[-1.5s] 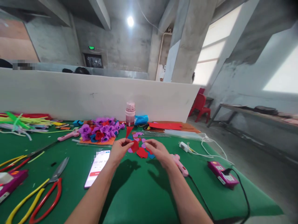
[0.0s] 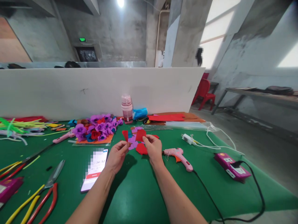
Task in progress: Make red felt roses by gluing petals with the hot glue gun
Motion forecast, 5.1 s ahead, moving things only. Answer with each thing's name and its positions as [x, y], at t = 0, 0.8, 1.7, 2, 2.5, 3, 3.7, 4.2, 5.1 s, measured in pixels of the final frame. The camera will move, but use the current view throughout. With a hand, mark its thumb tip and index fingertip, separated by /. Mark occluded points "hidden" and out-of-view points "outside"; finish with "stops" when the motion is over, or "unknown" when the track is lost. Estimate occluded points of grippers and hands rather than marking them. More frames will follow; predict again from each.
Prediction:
red felt petal: [141, 135] [138, 136] [135, 138] [134, 138] [134, 138] [134, 138] [133, 138] stops
red felt rosebud on stem: [126, 135] [128, 138] [132, 140] [132, 141] [132, 141] [132, 141] [132, 141] [131, 139] [130, 138]
left hand: [130, 144]/[129, 147] [134, 148]/[133, 148] [136, 150]/[134, 150] [135, 150]/[134, 149] stops
right hand: [143, 136]/[141, 138] [142, 137]/[139, 139] [138, 140]/[136, 141] [137, 140]/[135, 142] [137, 140]/[135, 142] [136, 140]/[134, 142] [135, 140]/[133, 142] [135, 141]/[134, 140] [130, 146]/[131, 139]

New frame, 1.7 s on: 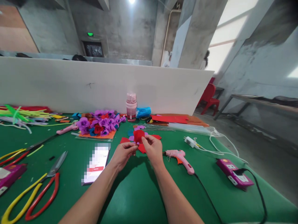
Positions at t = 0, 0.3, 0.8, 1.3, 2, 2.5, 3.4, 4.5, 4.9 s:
left hand: [139, 148]/[138, 147] [139, 147]/[137, 147] [138, 148]/[137, 147] [139, 148]/[137, 146] [138, 148]/[137, 146] [138, 146]/[136, 145] [138, 146]/[137, 145] [132, 141]/[132, 141] [132, 141]/[131, 140]
right hand: [142, 137]/[140, 139] [142, 137]/[139, 139] [141, 138]/[139, 140] [141, 138]/[138, 140] [140, 138]/[137, 139] [139, 139]/[138, 138] [134, 143]/[135, 136] [133, 143]/[134, 139] [133, 143]/[134, 140]

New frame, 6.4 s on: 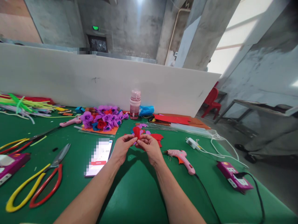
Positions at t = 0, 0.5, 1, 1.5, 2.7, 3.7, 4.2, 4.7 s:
pink hot glue gun: [182, 156] [182, 156] [182, 156] [182, 156] [158, 146] stops
right hand: [137, 141]/[140, 138] [138, 138]/[139, 137] [140, 138]/[139, 138] [179, 143]/[177, 143] [158, 154]/[158, 152] [158, 153]/[157, 146] stops

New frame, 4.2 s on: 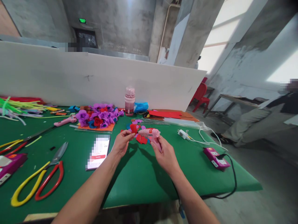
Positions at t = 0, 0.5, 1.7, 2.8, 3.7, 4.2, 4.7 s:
pink hot glue gun: [153, 135] [152, 135] [153, 135] [156, 134] [175, 145] stops
red felt petal: [135, 128] [134, 129] [134, 129] [134, 128] [133, 128] [129, 126] [130, 124]
red felt rosebud on stem: [135, 129] [134, 129] [134, 129] [134, 129] [133, 129] [129, 127] [130, 124]
left hand: [136, 134]/[133, 135] [136, 135]/[133, 135] [136, 135]/[133, 135] [136, 134]/[133, 134] [135, 133]/[132, 133] [131, 131]/[129, 131] [133, 131]/[131, 131]
right hand: [153, 143]/[151, 138] [153, 143]/[151, 137] [154, 142]/[152, 137] [156, 141]/[155, 138] [175, 143]/[177, 144] [135, 134]/[133, 131] [132, 134]/[131, 136]

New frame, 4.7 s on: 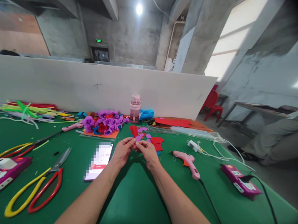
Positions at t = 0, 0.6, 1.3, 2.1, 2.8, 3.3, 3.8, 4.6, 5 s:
red felt petal: [134, 131] [131, 130] [136, 134] [137, 135] stops
red felt rosebud on stem: [134, 132] [131, 131] [136, 134] [137, 135] stops
left hand: [136, 139]/[135, 139] [136, 140]/[134, 141] [141, 143]/[138, 144] [142, 144]/[139, 145] [142, 145]/[140, 145] [142, 145]/[140, 146] [142, 144]/[140, 145] stops
right hand: [135, 143]/[135, 145] [141, 140]/[140, 139] [141, 143]/[140, 139] [141, 141]/[140, 141] stops

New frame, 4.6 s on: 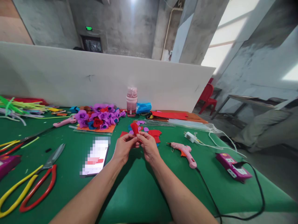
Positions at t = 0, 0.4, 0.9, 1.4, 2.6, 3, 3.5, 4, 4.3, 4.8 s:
left hand: [140, 137]/[137, 139] [140, 136]/[137, 136] [138, 135]/[136, 133] [137, 135]/[134, 135] [137, 136]/[136, 134] [137, 136]/[136, 136] [137, 136]/[135, 135] [135, 134]/[135, 132] [137, 135]/[135, 133] [138, 134]/[137, 135]

